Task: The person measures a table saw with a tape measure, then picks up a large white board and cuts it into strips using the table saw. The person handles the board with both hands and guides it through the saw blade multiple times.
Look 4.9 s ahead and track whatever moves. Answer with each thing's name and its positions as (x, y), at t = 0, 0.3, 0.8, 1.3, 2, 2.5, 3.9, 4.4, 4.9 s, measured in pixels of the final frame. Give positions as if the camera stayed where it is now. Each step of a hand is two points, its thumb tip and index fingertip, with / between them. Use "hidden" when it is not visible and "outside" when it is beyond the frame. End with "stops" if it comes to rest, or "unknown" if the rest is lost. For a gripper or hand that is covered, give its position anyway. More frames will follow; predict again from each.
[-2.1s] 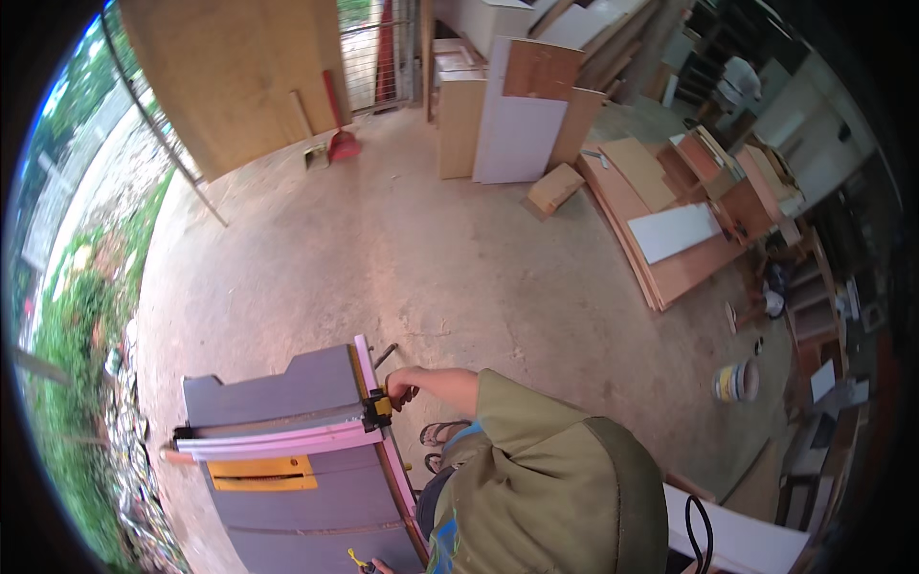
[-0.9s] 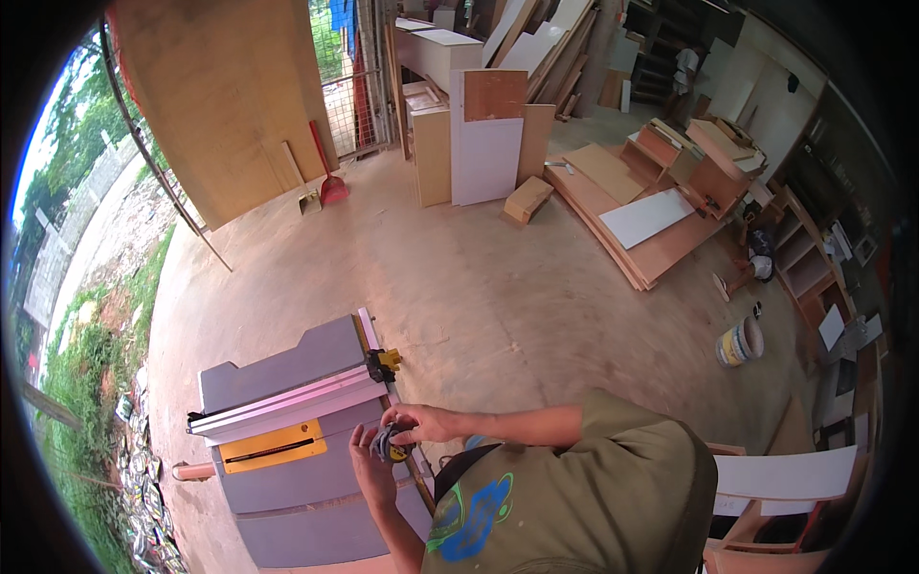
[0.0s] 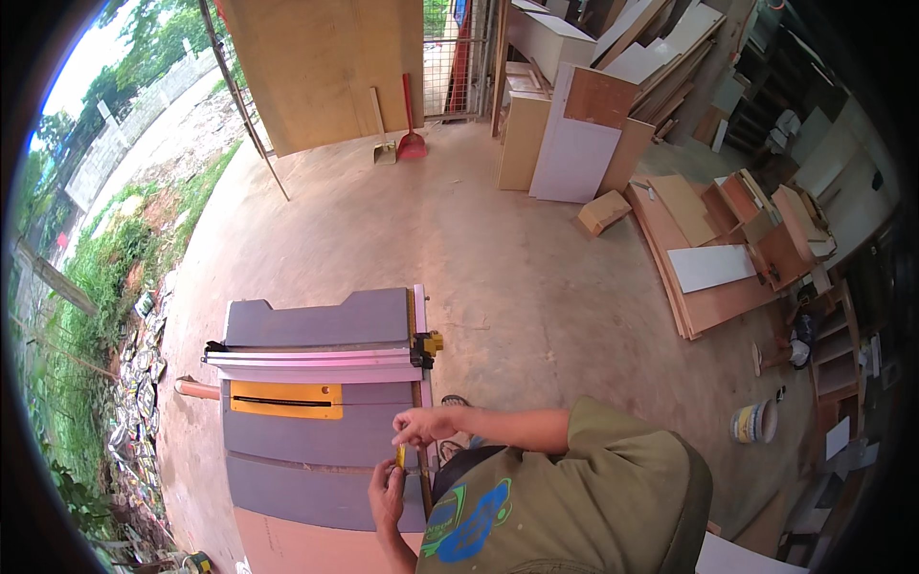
black and yellow tape measure: (392, 475) (364, 514) (338, 528) (330, 499) (329, 498) (328, 501) stops
left hand: (396, 469)/(394, 461) (369, 510)/(369, 510) (339, 520)/(339, 522) (326, 494)/(328, 494) (326, 492)/(327, 492) (326, 495)/(328, 497) stops
right hand: (393, 443)/(398, 434) (389, 399)/(394, 396) (465, 344)/(463, 329) (457, 343)/(456, 343) (453, 349)/(454, 352) (452, 344)/(458, 336) (451, 348)/(456, 351) (457, 345)/(461, 339) (455, 343)/(459, 337)

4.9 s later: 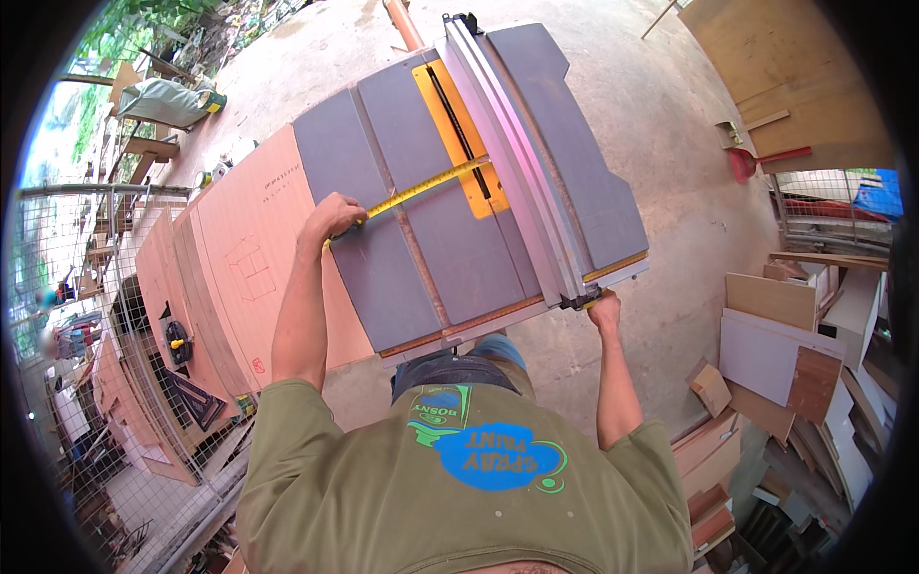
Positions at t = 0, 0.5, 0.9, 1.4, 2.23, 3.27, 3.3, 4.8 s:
right hand: (587, 295)/(592, 295) (580, 297)/(583, 302) (580, 297)/(578, 293) (580, 300)/(580, 294) (584, 297)/(594, 301) (578, 303)/(579, 295) (578, 303)/(579, 295) (633, 272)/(622, 264)

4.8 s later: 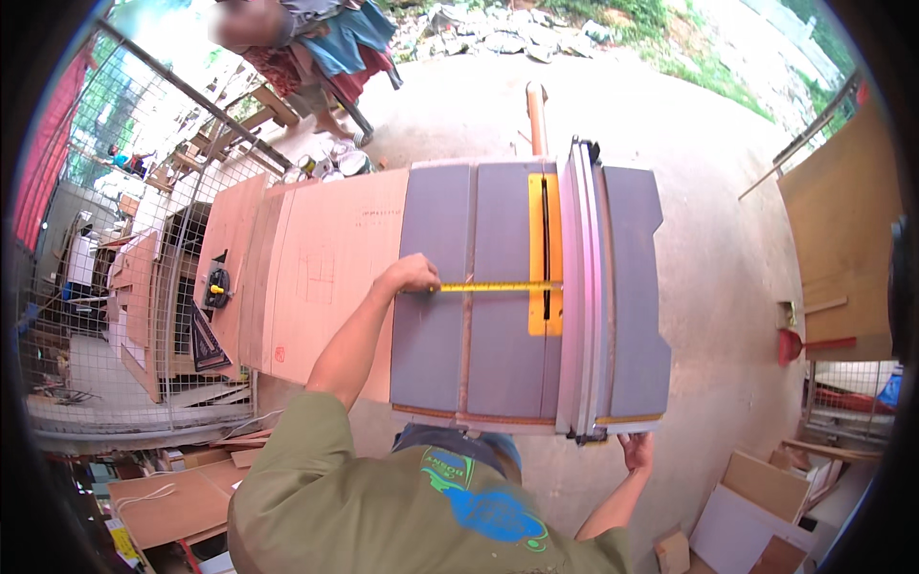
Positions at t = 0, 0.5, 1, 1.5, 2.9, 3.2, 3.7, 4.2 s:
black and yellow tape measure: (424, 288) (414, 282) (404, 284) (427, 284) hidden (286, 443) (258, 301) hidden
left hand: (434, 287)/(433, 286) (427, 285)/(421, 281) (418, 284)/(411, 282) (440, 284)/(434, 282) (273, 453)/(292, 449) (269, 468)/(284, 455) (378, 541)/(391, 541) (373, 500)/(389, 499)
right hand: (644, 424)/(638, 413) (640, 384)/(632, 374) (632, 362)/(624, 353) (600, 377)/(595, 379) (299, 451)/(309, 449) (276, 448)/(286, 444) (248, 304)/(252, 296) (221, 356)/(215, 348)

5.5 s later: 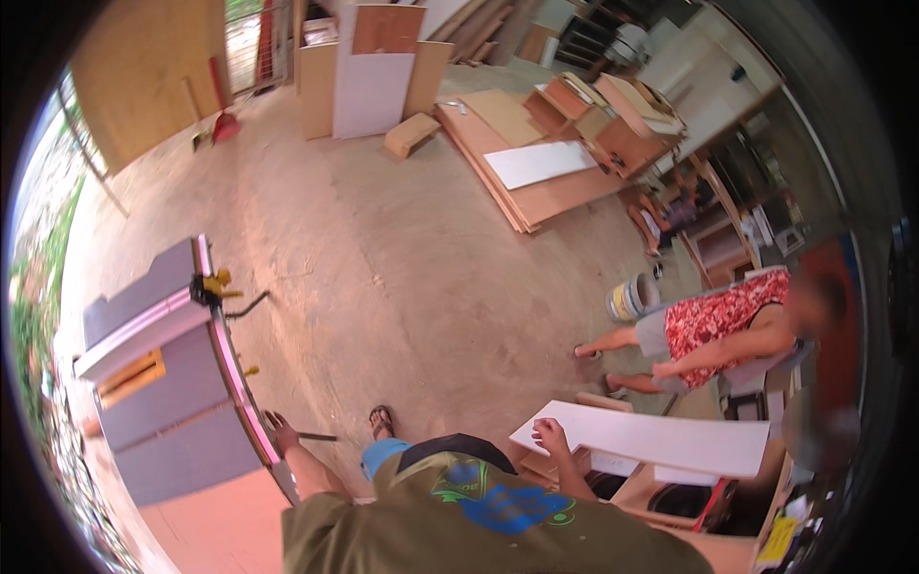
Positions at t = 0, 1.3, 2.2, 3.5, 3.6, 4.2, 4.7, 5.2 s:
large white notched board: (632, 435) (632, 435) (668, 437) (600, 448) (602, 445) (672, 407) (670, 394) (672, 402)
left hand: (255, 430)/(255, 420) (292, 399)/(289, 396) (406, 443)/(404, 447) (537, 416)/(541, 415) (520, 414)/(516, 420) (424, 416)/(415, 419) (448, 418)/(437, 417) (444, 425)/(432, 423)
right hand: (535, 422)/(535, 423) (580, 442)/(581, 444) (753, 441)/(763, 433) (744, 440)/(742, 442) (741, 435)/(742, 439) (756, 390)/(758, 397) (752, 384)/(754, 388) (754, 406)/(761, 405)

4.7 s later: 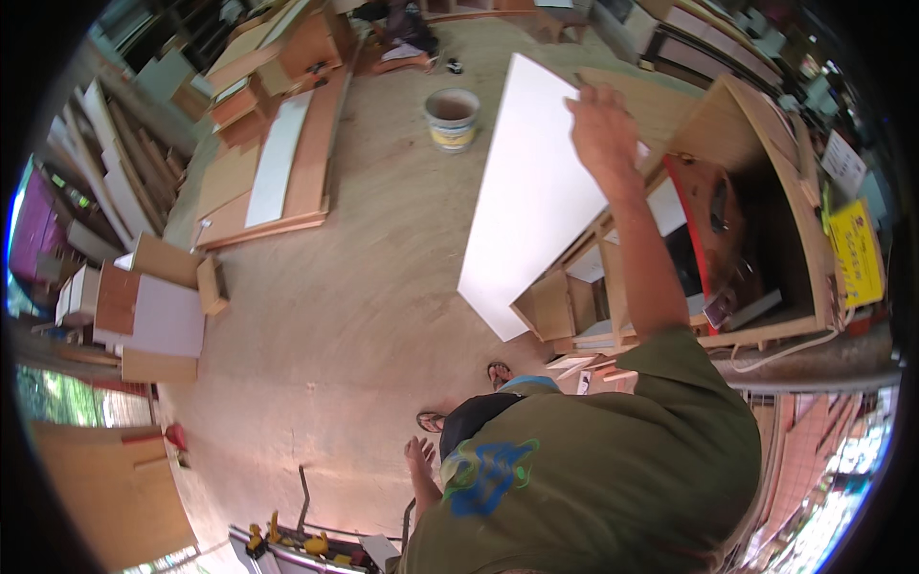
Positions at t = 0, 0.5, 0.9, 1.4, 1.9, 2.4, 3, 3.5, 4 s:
large white notched board: (531, 194) (554, 190) (581, 189) (589, 187) (581, 187) (585, 201) (559, 324) (515, 296) (257, 292)
left hand: (412, 436)/(413, 436) (417, 441)/(417, 441) (419, 428)/(418, 428) (419, 425)/(419, 425) (423, 423)/(425, 422) (432, 385)/(434, 387) (507, 322)/(530, 316) (430, 312)/(445, 292) (247, 339)/(263, 331)
right hand: (569, 102)/(584, 98) (619, 111)/(628, 95) (644, 115)/(647, 98) (643, 116)/(658, 103) (627, 108)/(643, 101) (639, 144)/(655, 143) (633, 354)/(658, 333) (673, 303)/(684, 277) (482, 165)/(486, 177)

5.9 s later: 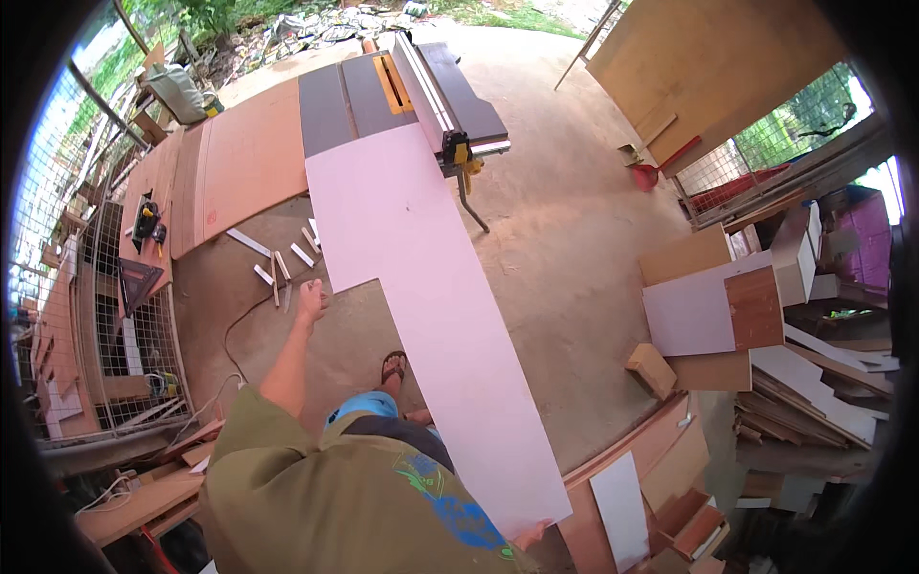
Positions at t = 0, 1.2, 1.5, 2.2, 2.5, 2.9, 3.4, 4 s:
large white notched board: (442, 309) (428, 285) (426, 278) (423, 258) (421, 251) (420, 244) (420, 237) (433, 254)
left hand: (323, 280)/(314, 285) (338, 238)/(312, 231) (337, 229)/(310, 223) (331, 211)/(303, 202) (330, 205)/(303, 197) (331, 198)/(303, 190) (331, 187)/(305, 180) (356, 203)/(339, 180)
right hand: (553, 512)/(543, 511) (549, 494)/(535, 497) (548, 489)/(535, 492) (543, 470)/(530, 475) (541, 466)/(528, 472) (539, 459)/(527, 466) (538, 452)/(527, 459) (536, 460)/(524, 463)

